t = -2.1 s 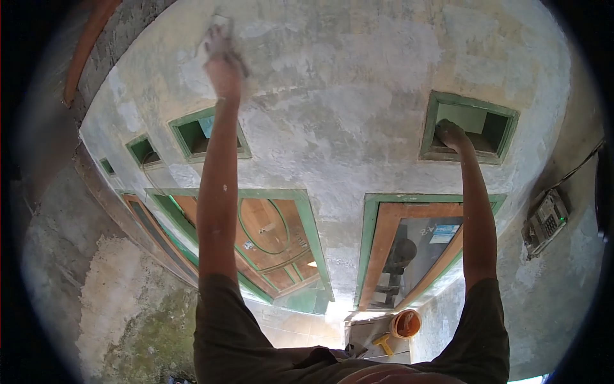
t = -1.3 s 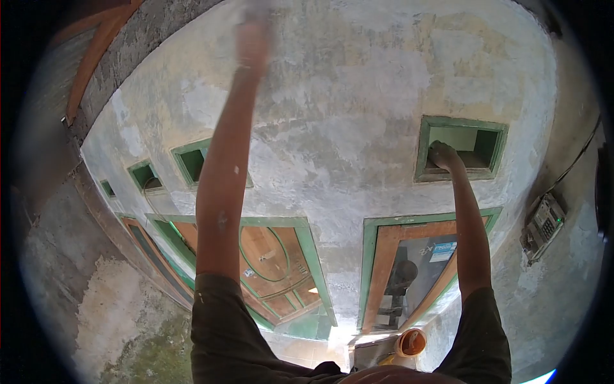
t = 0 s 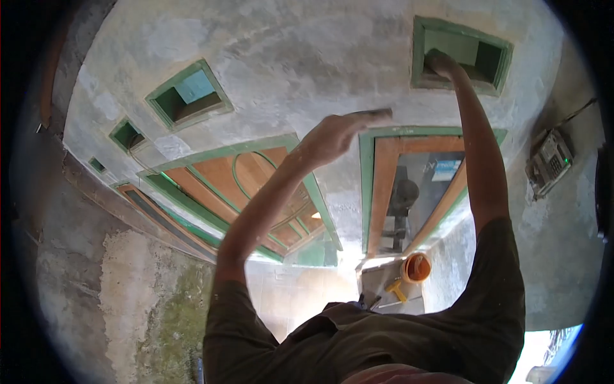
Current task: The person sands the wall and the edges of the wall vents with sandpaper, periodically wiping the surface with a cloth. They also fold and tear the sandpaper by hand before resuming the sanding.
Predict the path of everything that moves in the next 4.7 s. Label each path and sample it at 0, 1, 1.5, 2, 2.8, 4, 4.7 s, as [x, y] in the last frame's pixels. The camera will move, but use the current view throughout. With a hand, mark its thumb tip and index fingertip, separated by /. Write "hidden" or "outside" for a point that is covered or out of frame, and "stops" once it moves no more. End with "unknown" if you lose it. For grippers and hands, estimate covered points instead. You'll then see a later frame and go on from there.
dusty folded sandpaper: [369, 116] [381, 192] [405, 192] [412, 185] [418, 182] [413, 189] [409, 191]
left hand: [359, 133]/[372, 124] [372, 188]/[378, 180] [393, 183]/[393, 175] [402, 186]/[400, 174] [411, 192]/[410, 183] [403, 186]/[404, 185] [409, 187]/[407, 179]
right hand: [418, 54]/[428, 62] [447, 61]/[445, 55] [416, 192]/[413, 184] [418, 186]/[417, 181] [417, 189]/[417, 187] [418, 191]/[418, 187] [415, 191]/[412, 187]

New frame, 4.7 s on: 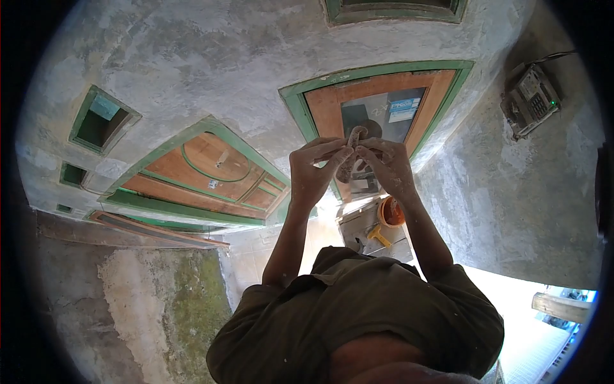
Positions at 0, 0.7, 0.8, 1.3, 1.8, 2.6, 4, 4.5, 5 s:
dusty folded sandpaper: [350, 155] [354, 158] [355, 158] [347, 166] [302, 169] hidden hidden [372, 46] [374, 118]
left hand: [348, 151]/[345, 140] [344, 150]/[346, 146] [345, 150]/[347, 146] [345, 165]/[344, 150] [309, 178]/[304, 164] unknown
right hand: [359, 152]/[355, 147] [360, 152]/[357, 145] [360, 151]/[357, 145] [358, 157]/[355, 156] [378, 3]/outside outside outside outside [387, 122]/[380, 111]

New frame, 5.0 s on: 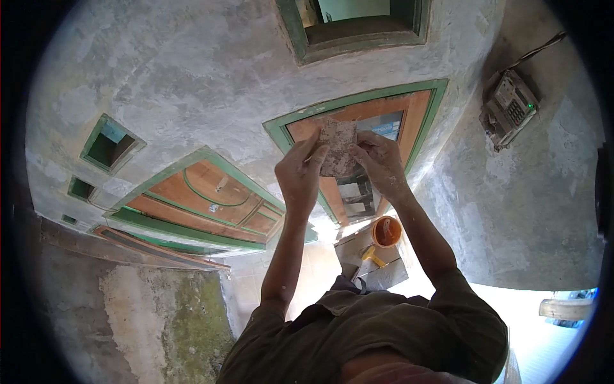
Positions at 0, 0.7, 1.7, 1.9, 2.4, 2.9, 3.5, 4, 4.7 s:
dusty folded sandpaper: [337, 147] [352, 162] [417, 181] [428, 171] [455, 105] outside [468, 2] outside [432, 75]
left hand: [323, 147]/[317, 129] [339, 159]/[337, 155] [406, 170]/[409, 162] [413, 156]/[413, 148] [401, 39]/[398, 30] [395, 43]/[370, 13] [399, 48]/[374, 15] [394, 47]/[374, 18] [393, 42]/[377, 18]
right hand: [349, 150]/[345, 140] [360, 163]/[360, 157] [416, 190]/[425, 177] [423, 179]/[434, 161] [452, 114]/[466, 93] [449, 7]/outside [465, 15]/outside outside [428, 74]/[433, 52]

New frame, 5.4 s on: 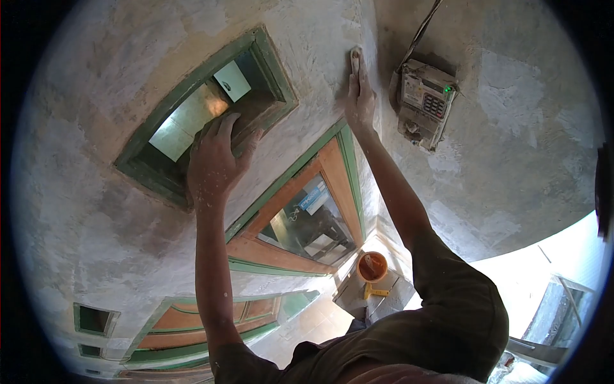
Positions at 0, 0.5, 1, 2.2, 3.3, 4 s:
dusty folded sandpaper: [356, 61] [333, 34] outside [218, 43] [179, 223] [61, 120]
left hand: [255, 133]/[234, 115] [253, 131]/[233, 114] [253, 131]/[233, 114] [249, 133]/[228, 114] [189, 230]/[179, 222] [72, 155]/[71, 115]
right hand: [356, 81]/[362, 60] [338, 50]/[336, 27] [317, 8]/outside [239, 35]/[211, 29] [208, 132]/[198, 123] [198, 119]/[208, 114]

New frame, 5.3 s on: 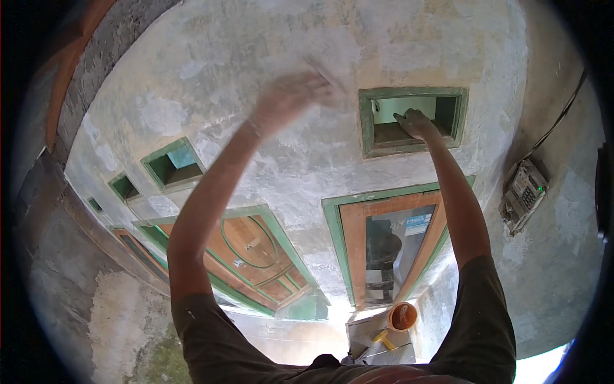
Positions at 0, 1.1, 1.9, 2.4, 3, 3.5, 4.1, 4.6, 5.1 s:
dusty folded sandpaper: [324, 84] [281, 121] [269, 155] [196, 125] [225, 132] [208, 125] [237, 108] [291, 203] [286, 234]
left hand: [292, 79]/[311, 74] [301, 146]/[311, 146] [250, 157]/[267, 150] [220, 141]/[225, 129] [224, 146]/[238, 134] [217, 143]/[213, 120] [245, 126]/[254, 113] [288, 208]/[289, 193] [275, 230]/[275, 214]

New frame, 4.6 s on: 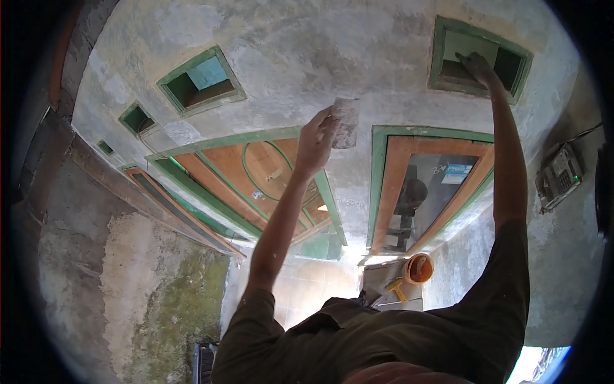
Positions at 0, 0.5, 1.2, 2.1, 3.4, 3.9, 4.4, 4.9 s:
dusty folded sandpaper: [344, 123] [336, 158] outside outside [324, 12] [390, 41] [379, 30] [358, 149]
left hand: [342, 129]/[342, 111] [325, 152]/[324, 135] outside [226, 4]/outside [319, 25]/[339, 31] [373, 51]/[395, 47] [375, 50]/[398, 46] [354, 148]/[350, 128]

